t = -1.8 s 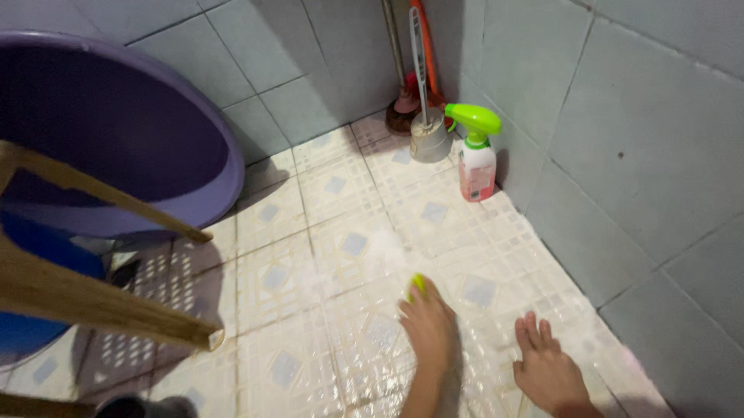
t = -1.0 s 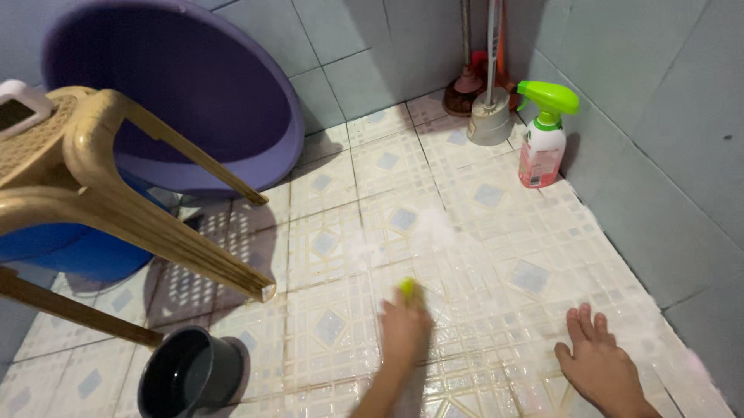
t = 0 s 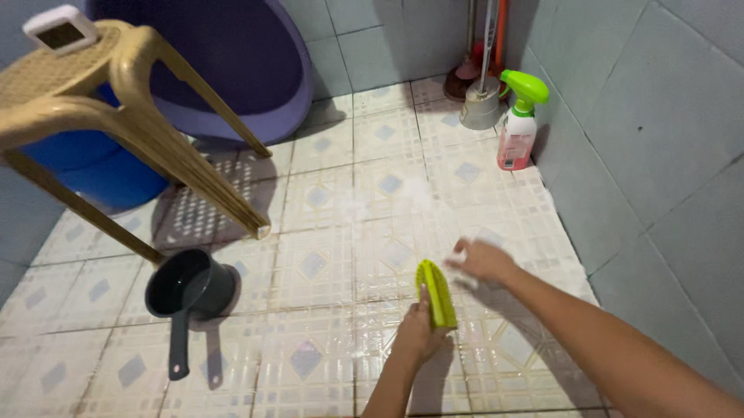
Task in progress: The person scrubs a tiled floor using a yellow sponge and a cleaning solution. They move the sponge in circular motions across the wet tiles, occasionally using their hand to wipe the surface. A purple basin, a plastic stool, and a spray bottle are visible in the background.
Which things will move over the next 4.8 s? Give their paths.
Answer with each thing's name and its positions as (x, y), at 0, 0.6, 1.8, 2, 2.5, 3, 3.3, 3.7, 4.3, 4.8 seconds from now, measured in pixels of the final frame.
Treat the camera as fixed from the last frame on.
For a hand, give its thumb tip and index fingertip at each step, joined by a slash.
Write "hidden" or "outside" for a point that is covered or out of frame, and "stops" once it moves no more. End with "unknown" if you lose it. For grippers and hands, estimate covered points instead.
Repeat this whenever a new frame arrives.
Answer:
yellow scrub brush: (436, 294) (483, 322) (445, 293) (478, 404) (439, 272) (442, 306) (441, 283) (436, 316) (454, 358) (451, 297)
left hand: (442, 329)/(418, 283) (373, 320)/(379, 304) (380, 314)/(375, 288) (388, 314)/(383, 286) (387, 309)/(383, 280) (394, 313)/(390, 283) (389, 313)/(384, 282) (394, 307)/(390, 279) (386, 315)/(382, 284) (384, 312)/(382, 282)
right hand: (445, 265)/(459, 251) (482, 345)/(514, 335) (445, 326)/(454, 277) outside/(476, 367) (432, 300)/(441, 257) (436, 331)/(443, 286) (434, 308)/(444, 265) (431, 340)/(441, 300) (441, 371)/(463, 334) (441, 315)/(464, 284)

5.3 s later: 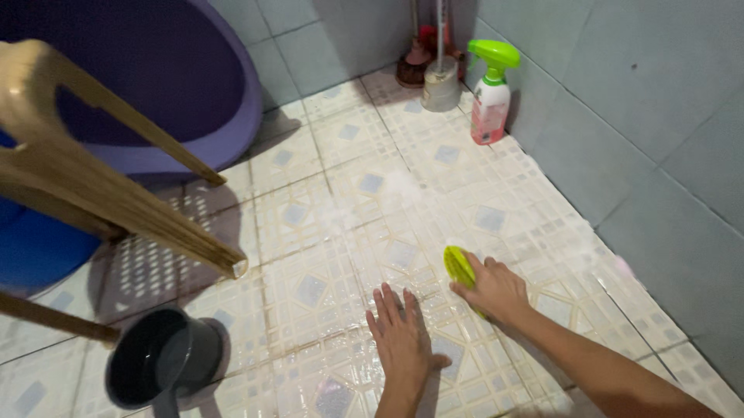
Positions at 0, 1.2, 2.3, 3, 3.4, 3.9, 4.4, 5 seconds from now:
yellow scrub brush: (462, 269) (544, 266) (600, 319) (602, 257) (605, 255) (613, 274) (567, 209) (652, 309)
left hand: (445, 365)/(405, 292) (426, 358)/(403, 289) (426, 346)/(428, 284) (423, 351)/(432, 280) (427, 350)/(433, 276) (433, 356)/(434, 284) (459, 332)/(460, 258) (451, 344)/(458, 275)
right hand: (453, 291)/(467, 255) (522, 274)/(549, 252) (588, 341)/(605, 299) (599, 282)/(597, 249) (601, 278)/(599, 248) (609, 300)/(600, 263) (563, 230)/(559, 206) (642, 334)/(628, 293)

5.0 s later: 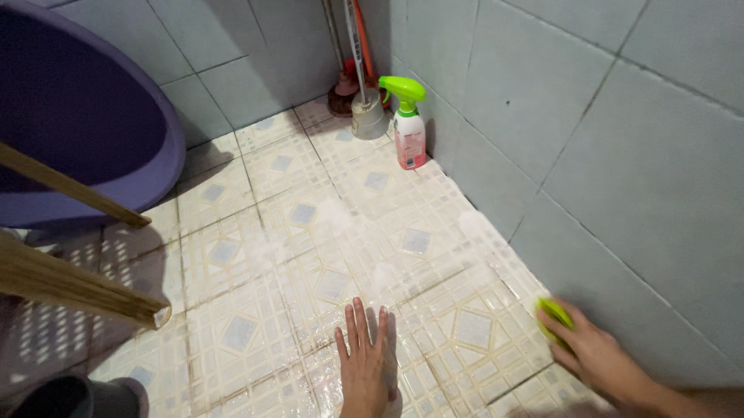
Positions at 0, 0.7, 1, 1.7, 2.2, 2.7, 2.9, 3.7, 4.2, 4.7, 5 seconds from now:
yellow scrub brush: (555, 320) (539, 325) (494, 264) (522, 312) (511, 316) (474, 260) (487, 277) (470, 281) (465, 263) (538, 366) (463, 269)
left hand: (380, 381)/(381, 309) (388, 393)/(375, 309) (389, 393)/(375, 309) (389, 399)/(376, 313) (386, 388)/(378, 311) (391, 399)/(379, 317) (390, 399)/(380, 316) (390, 396)/(377, 314) stops
right hand: (549, 346)/(535, 307) (530, 344)/(515, 307) (490, 285)/(481, 257) (522, 340)/(505, 305) (513, 347)/(497, 307) (470, 281)/(463, 252) (484, 304)/(475, 269) (471, 308)/(464, 275) (463, 287)/(458, 258) (532, 388)/(511, 341) (461, 290)/(454, 260)

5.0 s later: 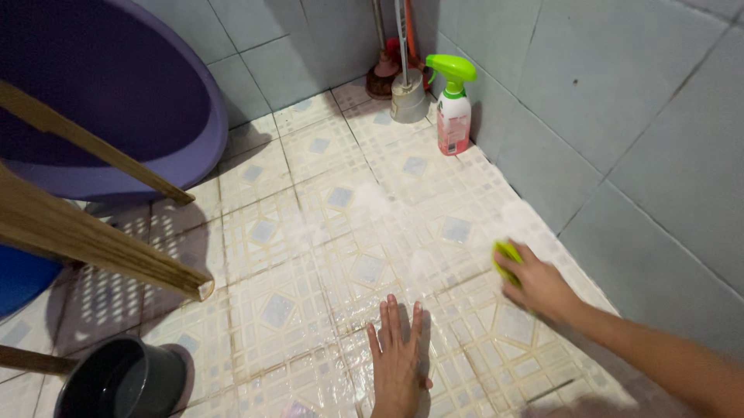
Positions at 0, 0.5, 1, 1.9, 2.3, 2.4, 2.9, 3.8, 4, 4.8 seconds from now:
yellow scrub brush: (508, 264) (577, 360) (486, 263) (476, 327) (462, 299) (450, 266) (492, 370) (453, 295) (438, 274) (467, 295)
left hand: (427, 387)/(416, 305) (427, 386)/(418, 311) (425, 388)/(411, 310) (422, 390)/(408, 316) (421, 390)/(405, 316) (421, 393)/(406, 320) (422, 393)/(402, 316) (429, 395)/(393, 321) (425, 394)/(391, 320) (428, 394)/(397, 316)
right hand: (506, 286)/(498, 254) (569, 381)/(546, 333) (486, 290)/(475, 258) (479, 361)/(465, 318) (461, 321)/(455, 286) (447, 295)/(445, 262) (492, 391)/(478, 351) (454, 320)/(446, 285) (439, 301)/(431, 270) (469, 322)/(458, 288)

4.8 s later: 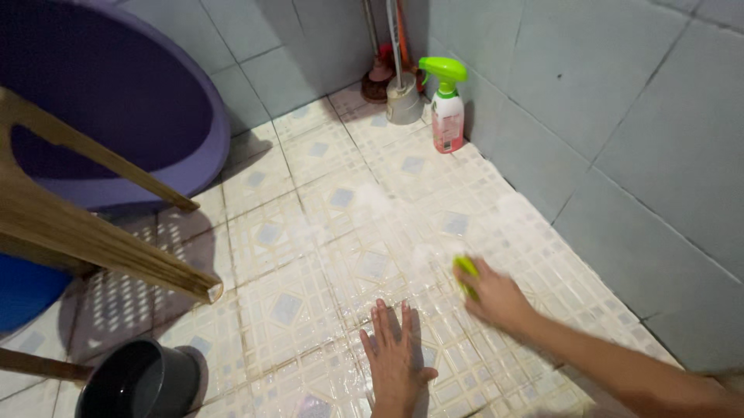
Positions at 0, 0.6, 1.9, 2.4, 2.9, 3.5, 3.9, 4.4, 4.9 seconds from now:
yellow scrub brush: (467, 276) (590, 298) (619, 339) (612, 338) (531, 392) (525, 381) (615, 310) (534, 325) (501, 344)
left hand: (434, 371)/(401, 298) (442, 368)/(431, 309) (605, 372)/(631, 344) (598, 371)/(625, 344) outside/(557, 393) (529, 411)/(555, 378) (600, 343)/(628, 316) (527, 356)/(555, 329) (500, 368)/(530, 345)
right hand: (470, 301)/(458, 270) (573, 320)/(583, 285) outside/(716, 384) (738, 401)/(703, 368) (721, 398)/(694, 375) (688, 397)/(666, 380) (678, 402)/(660, 388) (665, 391)/(644, 371) (686, 408)/(659, 385)

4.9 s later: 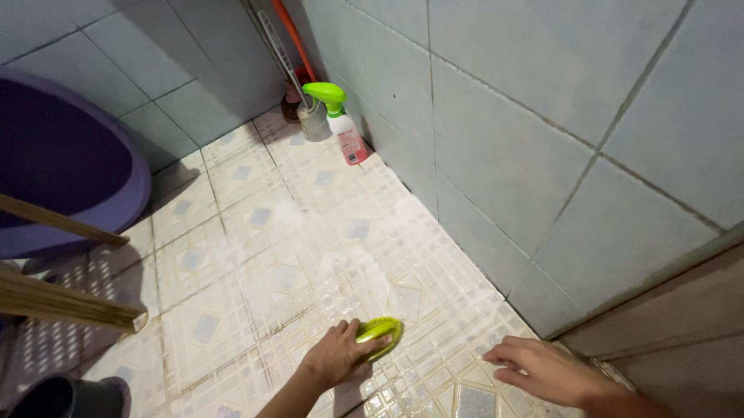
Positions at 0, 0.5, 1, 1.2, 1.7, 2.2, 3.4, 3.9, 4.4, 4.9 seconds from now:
yellow scrub brush: (378, 338) (442, 303) (445, 302) (455, 303) (416, 289) (404, 279) (425, 315) (445, 293) (435, 261) (443, 272)
left hand: (377, 359)/(401, 336) (431, 327)/(453, 308) (438, 332)/(456, 304) (448, 335)/(464, 305) (422, 314)/(426, 289) (412, 296)/(410, 271) (424, 333)/(431, 306) (441, 301)/(447, 286) (441, 290)/(448, 267) (439, 287)/(444, 269)
right hand: (496, 373)/(488, 357) (496, 369)/(488, 355) (501, 370)/(492, 355) (501, 369)/(491, 355) (484, 366)/(475, 353) (480, 366)/(473, 354) (476, 363)/(469, 349) (480, 363)/(475, 349) (502, 362)/(493, 347) (482, 353)/(477, 339)

